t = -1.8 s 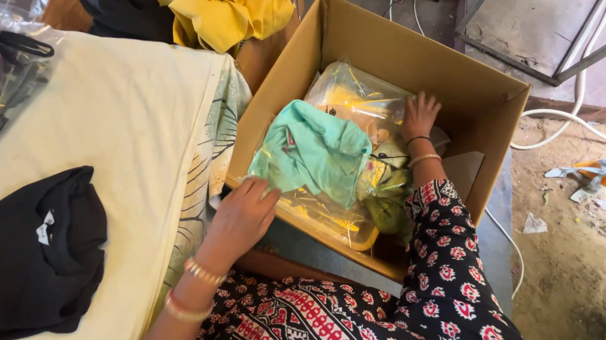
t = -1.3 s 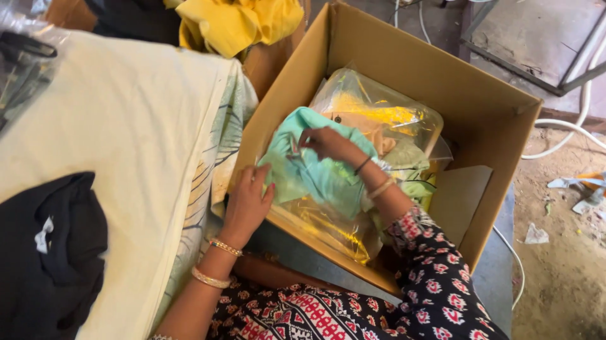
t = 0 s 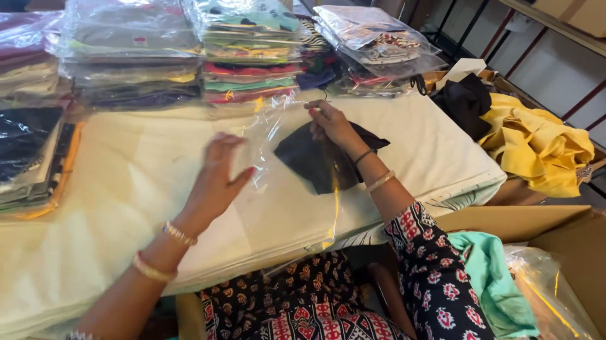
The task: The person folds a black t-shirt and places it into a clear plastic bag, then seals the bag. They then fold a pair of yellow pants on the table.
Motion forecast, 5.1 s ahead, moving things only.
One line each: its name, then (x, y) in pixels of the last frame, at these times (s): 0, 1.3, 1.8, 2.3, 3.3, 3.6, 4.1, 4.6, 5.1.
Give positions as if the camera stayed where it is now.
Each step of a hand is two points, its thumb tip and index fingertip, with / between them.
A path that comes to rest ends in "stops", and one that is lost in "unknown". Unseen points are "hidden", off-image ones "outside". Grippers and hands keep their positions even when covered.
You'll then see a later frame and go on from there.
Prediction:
black t-shirt: (324, 157) (324, 157) (324, 157) (324, 157) (339, 162) (351, 157) (353, 162) (335, 151) (337, 147)
clear plastic bag: (289, 175) (269, 137) (261, 115) (260, 177) (250, 173) (254, 170) (256, 164) (245, 167) (245, 173)
left hand: (253, 171)/(243, 139) (193, 134)/(193, 107) (206, 119)/(192, 95) (208, 139)/(198, 117) (282, 169)/(277, 152) (292, 171)/(288, 151) (316, 167)/(319, 141) (288, 196)/(279, 165) (289, 218)/(284, 186)
right hand: (311, 112)/(306, 107) (356, 118)/(346, 126) (335, 156)/(329, 153) (382, 138)/(370, 153) (358, 159)/(348, 123) (362, 141)/(368, 112) (370, 157)/(358, 149) (332, 182)/(331, 160) (337, 177)/(335, 150)

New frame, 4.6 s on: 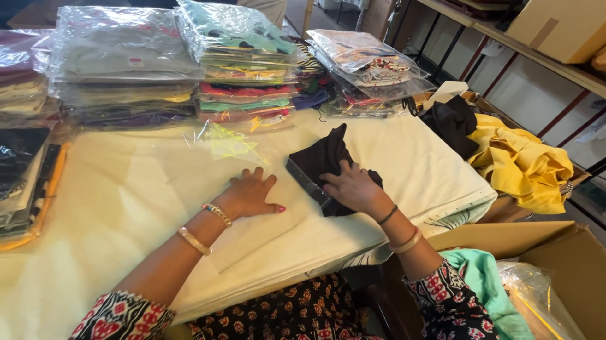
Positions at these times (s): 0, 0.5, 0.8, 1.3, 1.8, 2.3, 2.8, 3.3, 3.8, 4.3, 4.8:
black t-shirt: (328, 168) (323, 165) (316, 169) (342, 168) (287, 200) (311, 192) (248, 219) (235, 183) (228, 177) (281, 134) (268, 160)
clear plastic bag: (239, 184) (239, 190) (219, 186) (216, 189) (215, 186) (211, 189) (200, 169) (210, 134) (236, 116) (300, 81) (286, 149)
left hand: (281, 212)/(273, 182) (283, 234)/(278, 203) (288, 231)/(278, 201) (282, 198)/(271, 200) (282, 222)/(283, 197) (272, 197)/(265, 197) (262, 170)/(257, 171) (282, 182)/(281, 175) (293, 196)/(301, 181) (306, 194)/(312, 182) (324, 212)/(322, 199)
right hand: (325, 198)/(324, 176) (330, 193)/(328, 167) (334, 187)/(335, 158) (360, 161)/(363, 144) (341, 197)/(329, 170) (343, 192)/(352, 169) (302, 234)/(277, 207) (289, 209)/(281, 186) (276, 186)/(275, 162) (300, 150)/(315, 119) (292, 150)/(282, 121)

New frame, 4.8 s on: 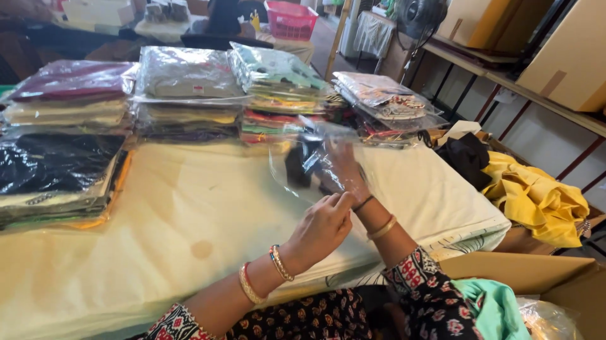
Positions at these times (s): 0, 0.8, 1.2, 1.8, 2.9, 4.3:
black t-shirt: (311, 162) (322, 194) (332, 201) (332, 200) (324, 186) (339, 186)
clear plastic bag: (317, 162) (321, 191) (325, 198) (325, 199) (325, 196) (346, 198)
left hand: (349, 218)/(348, 206) (350, 245)/(357, 231) (356, 256)/(358, 251) (358, 260)/(359, 255) (359, 267)/(360, 264) (362, 283)/(357, 275)
right hand: (320, 166)/(313, 139) (340, 189)/(332, 186) (355, 192)/(346, 187) (307, 212)/(296, 181) (311, 184)/(306, 163) (424, 238)/(416, 237)

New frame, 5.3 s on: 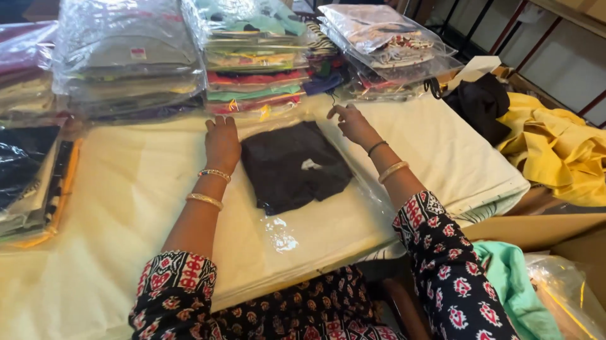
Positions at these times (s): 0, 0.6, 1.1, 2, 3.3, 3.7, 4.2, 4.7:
black t-shirt: (295, 167) (292, 164) (284, 160) (287, 162) (288, 162) (290, 162) (290, 159) (282, 143)
clear plastic bag: (303, 179) (303, 180) (300, 180) (297, 176) (299, 180) (299, 181) (298, 183) (282, 146)
left hand: (234, 133)/(234, 125) (306, 161)/(292, 135) (324, 188)/(313, 158) (330, 212)/(332, 177) (272, 222)/(253, 193) (270, 231)/(270, 210) (247, 217)/(251, 197) (221, 183)/(238, 173)
right hand: (337, 124)/(330, 115) (335, 152)/(332, 133) (361, 185)/(348, 169) (309, 106)/(306, 95) (355, 178)/(346, 158) (360, 180)/(359, 175) (358, 192)/(347, 173) (355, 153)/(347, 147)

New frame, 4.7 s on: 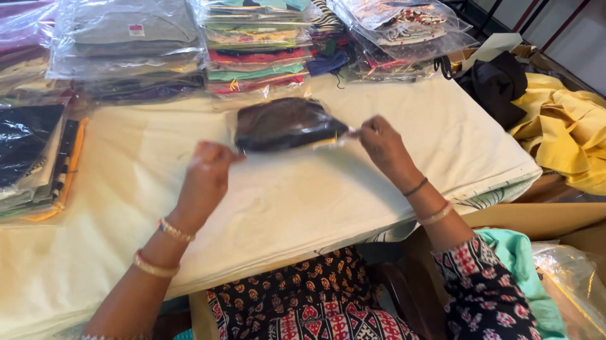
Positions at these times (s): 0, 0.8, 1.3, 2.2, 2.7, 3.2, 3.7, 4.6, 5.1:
black t-shirt: (287, 125) (286, 137) (293, 134) (290, 137) (294, 143) (289, 142) stops
clear plastic bag: (287, 127) (288, 140) (295, 136) (292, 139) (294, 147) (291, 146) (287, 147) (289, 141) (293, 145)
left hand: (225, 164)/(242, 154) (305, 157)/(296, 125) (305, 156)/(296, 122) (303, 153)/(283, 121) (271, 135)/(252, 106) (287, 135)/(278, 135) (296, 136)/(303, 112) (303, 143)/(316, 126) (305, 140)/(317, 121)
right hand: (363, 137)/(354, 131) (317, 158)/(314, 134) (321, 78)/(317, 70) (322, 104)/(325, 86) (307, 102)/(310, 80) (292, 124)/(283, 103) (304, 122)/(293, 96) (318, 107)/(327, 99) (352, 170)/(354, 157)

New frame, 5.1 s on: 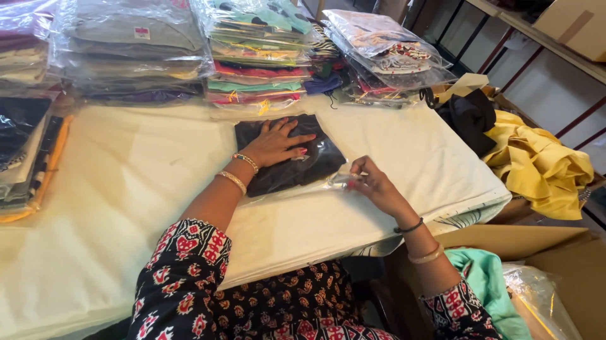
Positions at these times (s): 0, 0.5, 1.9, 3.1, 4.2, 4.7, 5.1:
black t-shirt: (288, 154) (287, 159) (285, 156) (280, 133) (281, 145) stops
clear plastic bag: (292, 159) (298, 173) (295, 170) (291, 161) (281, 148) stops
left hand: (303, 155)/(314, 137) (310, 162)/(309, 143) (255, 179)/(236, 151) (235, 180)/(231, 157) (227, 192)/(233, 188) (287, 166)/(287, 134) (264, 165)/(239, 135)
right hand: (350, 185)/(353, 173) (364, 162)/(363, 165) (325, 138)/(328, 127) (335, 147)/(321, 115) (341, 161)/(335, 159) (319, 143)/(320, 127) (311, 151)/(315, 125)

